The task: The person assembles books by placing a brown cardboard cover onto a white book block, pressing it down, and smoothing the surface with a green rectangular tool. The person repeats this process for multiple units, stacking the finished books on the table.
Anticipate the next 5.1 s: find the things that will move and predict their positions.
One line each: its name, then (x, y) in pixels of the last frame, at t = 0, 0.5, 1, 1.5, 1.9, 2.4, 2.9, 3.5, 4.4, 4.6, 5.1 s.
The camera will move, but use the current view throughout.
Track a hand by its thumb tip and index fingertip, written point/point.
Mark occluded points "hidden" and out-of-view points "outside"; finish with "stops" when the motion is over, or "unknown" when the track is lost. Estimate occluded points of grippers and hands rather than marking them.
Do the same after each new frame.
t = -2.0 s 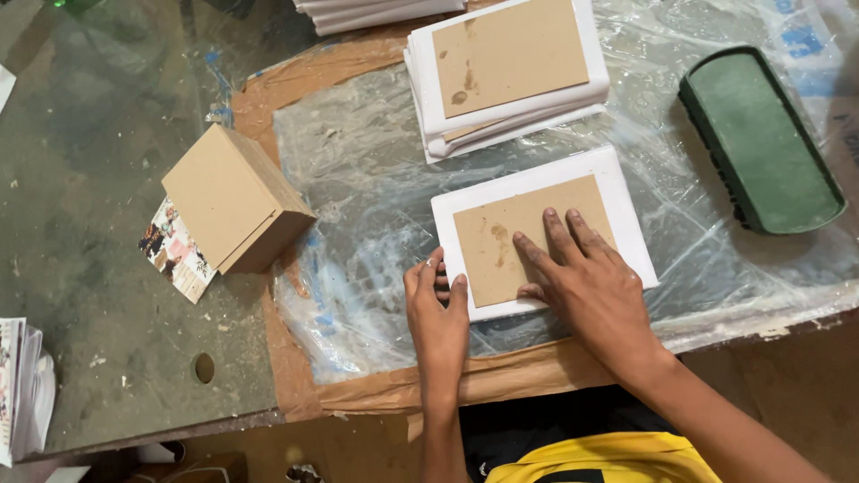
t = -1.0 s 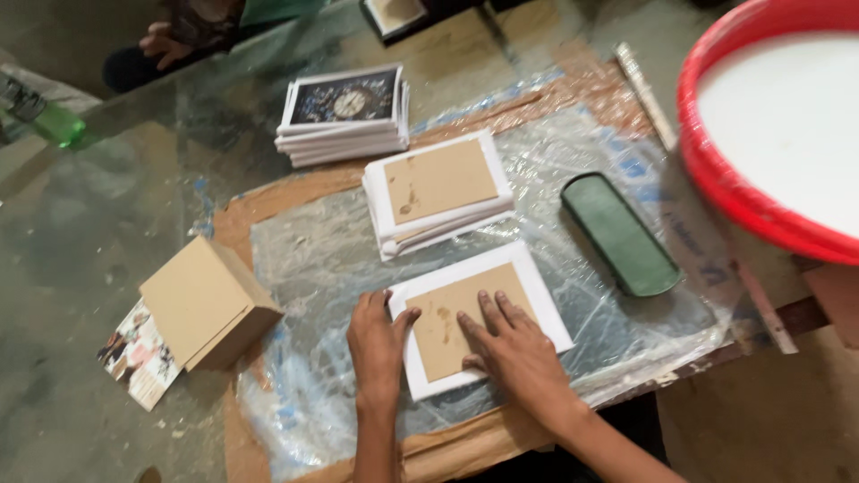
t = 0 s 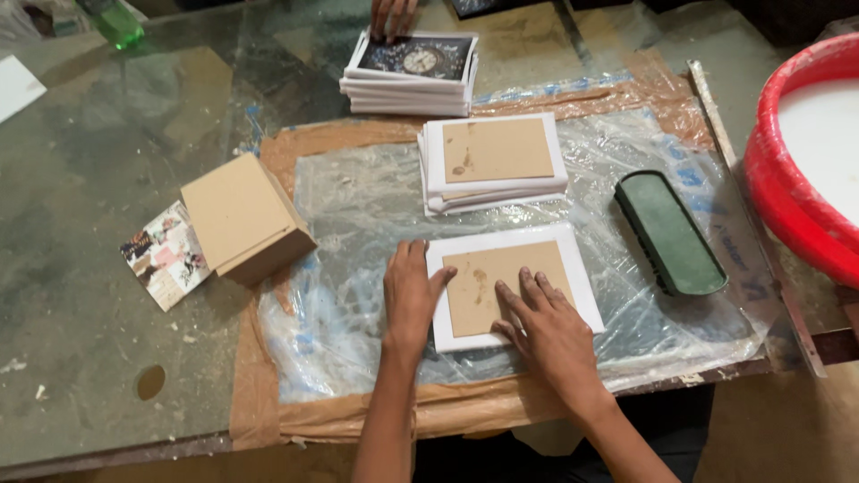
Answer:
left hand: (451, 270)/(428, 246) (452, 271)/(427, 251) (446, 270)/(423, 253) (449, 274)/(424, 263) (457, 315)/(432, 283) (458, 320)/(432, 285) (433, 352)/(434, 332) (419, 354)/(430, 341) (451, 349)/(434, 308) (435, 357)/(445, 324) (439, 342)/(442, 327)

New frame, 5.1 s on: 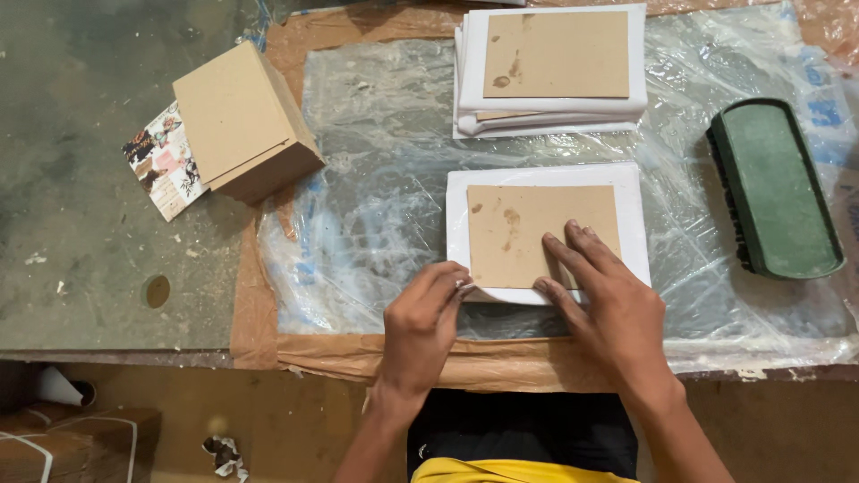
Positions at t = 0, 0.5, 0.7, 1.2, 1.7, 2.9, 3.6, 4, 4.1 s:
brown cardboard glued to white sheet: (544, 236) (543, 228) (544, 225) (534, 238) (541, 233) (556, 216) (558, 137) (564, 32) (561, 36)
left hand: (464, 292)/(469, 277) (486, 271)/(453, 232) (472, 253)/(457, 233) (484, 277)/(468, 234) (488, 254)/(457, 197) (487, 224)/(444, 178) (495, 158)/(481, 99) (513, 58)/(488, 23) (512, 61)/(473, 25)
right hand: (543, 284)/(552, 239) (542, 280)/(552, 231) (546, 279)/(556, 230) (541, 285)/(548, 239) (536, 285)/(547, 239) (653, 306)/(618, 276) (619, 156)/(638, 105) (610, 47)/outside (604, 62)/(667, 5)

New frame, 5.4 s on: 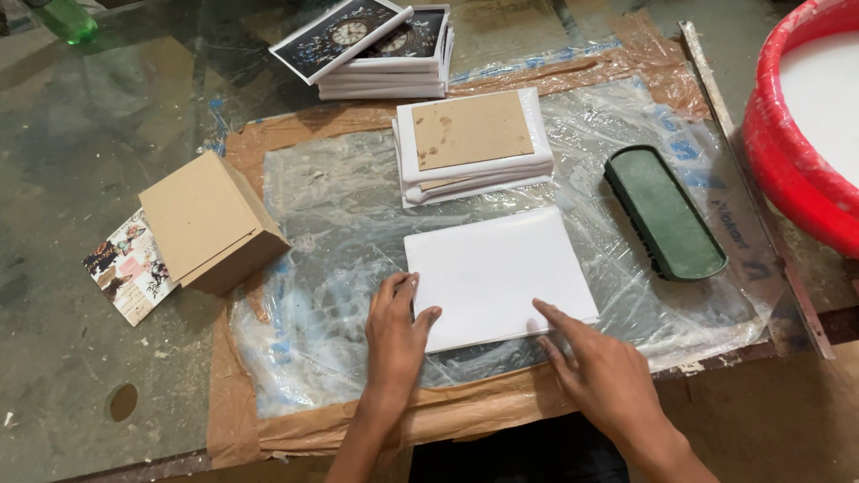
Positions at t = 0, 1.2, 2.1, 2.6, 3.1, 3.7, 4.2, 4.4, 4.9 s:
green rectangular brush: (666, 212) (647, 210) (579, 233) (567, 199) (663, 216) stops
plain brown cardboard piece: (197, 216) (197, 216) (197, 216) (197, 216) (187, 202) (474, 249) (484, 284) (484, 284) (492, 283)
left hand: (438, 311)/(415, 274) (442, 319)/(430, 269) (588, 362)/(586, 320) (393, 333)/(384, 298) (224, 221)/(188, 247) (413, 279)/(417, 256) (422, 333)/(438, 303) stops
right hand: (538, 345)/(535, 297) (630, 241)/(667, 198) (545, 261)/(584, 212) (547, 251)/(571, 197) (586, 319)/(581, 281) (591, 301)/(567, 290) (546, 317)/(553, 282) (548, 318)/(553, 283) (545, 314)/(547, 273)

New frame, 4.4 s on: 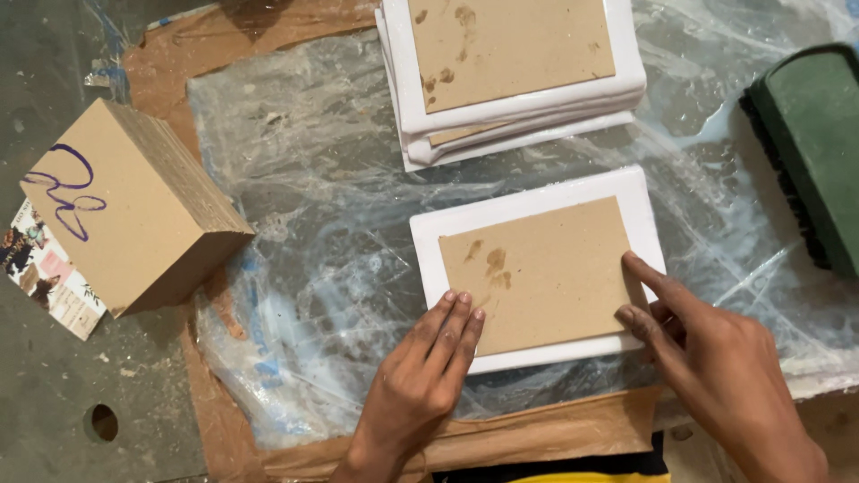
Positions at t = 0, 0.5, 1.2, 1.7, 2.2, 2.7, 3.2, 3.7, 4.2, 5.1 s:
left hand: (455, 347)/(473, 308) (458, 354)/(479, 316) (441, 271)/(414, 232) (441, 269)/(412, 234) (433, 257)/(410, 231) (433, 255)/(411, 240) (452, 366)/(434, 329) (434, 389)/(449, 366) (436, 387)/(448, 369) (438, 376)/(416, 336)
right hand: (627, 317)/(634, 259) (625, 320)/(631, 257) (556, 321)/(558, 276) (556, 322)/(558, 275) (557, 323)/(559, 277) (558, 323)/(560, 281) (558, 325)/(558, 283) (555, 324)/(556, 281) (558, 323)/(559, 280) (559, 332)/(559, 284)

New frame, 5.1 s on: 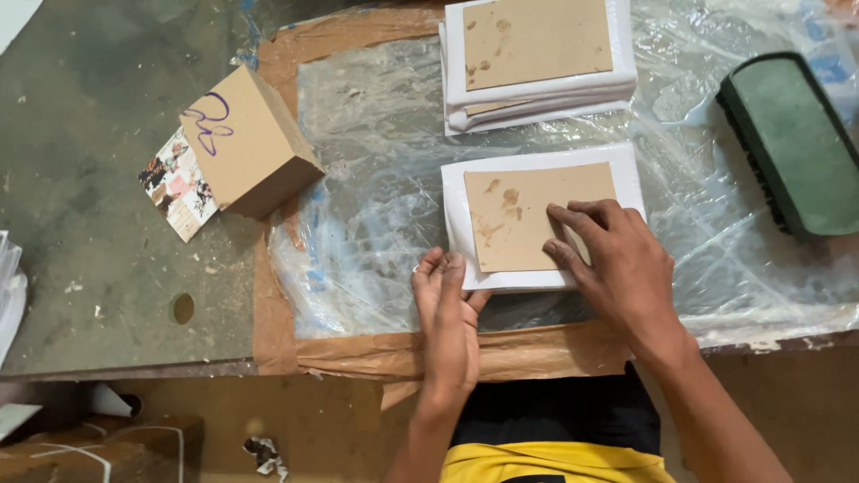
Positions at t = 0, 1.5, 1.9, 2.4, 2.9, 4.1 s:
green rectangular brush: (795, 145) (795, 145) (795, 145) (795, 145) (795, 145) (737, 119)
plain brown cardboard piece: (542, 219) (544, 207) (554, 134) (544, 37) stops
white paper sheet: (545, 217) (546, 208) (562, 138) (546, 42) stops
left hand: (455, 266)/(442, 250) (484, 234)/(457, 174) (492, 165)/(453, 85) (488, 87)/(446, 28) (491, 264)/(471, 186) (504, 256)/(483, 176)
right hand: (550, 245)/(555, 210) (649, 236)/(647, 200) (638, 159)/(654, 76) (628, 61)/outside (745, 217)/(788, 150) (714, 171)/(760, 105)

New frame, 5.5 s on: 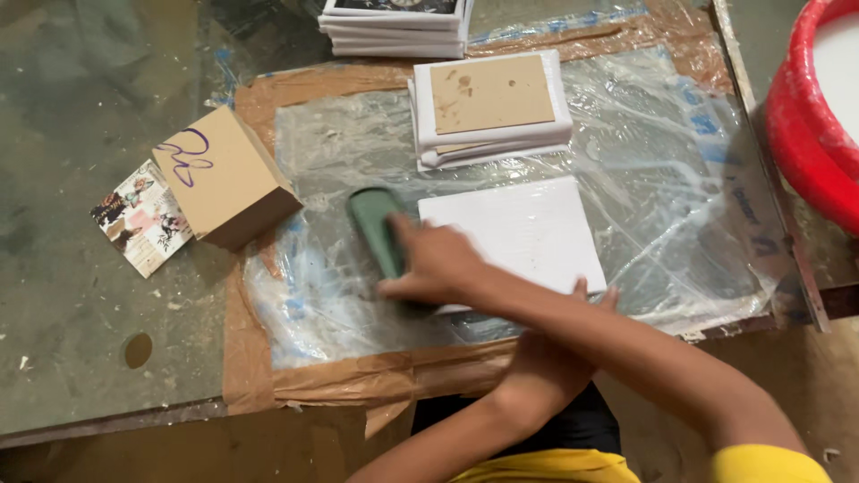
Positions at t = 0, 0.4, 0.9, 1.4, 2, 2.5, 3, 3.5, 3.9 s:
green rectangular brush: (389, 248) (700, 166) stops
brown cardboard piece with purple scribble: (215, 172) (201, 171) (364, 123) (514, 239) (521, 231) stops
left hand: (602, 352)/(605, 296) (268, 174)/(220, 190) (334, 209)/(331, 176) (470, 298)/(485, 253) (469, 234)/(437, 197) (465, 229)/(425, 194) (463, 229)/(428, 207) (465, 227)/(427, 197) (470, 231)/(433, 204)
right hand: (393, 289)/(401, 209) (669, 212)/(688, 183) (613, 268)/(603, 237) (584, 265)/(579, 230) (528, 248)/(528, 215) (516, 266)/(517, 226) stops

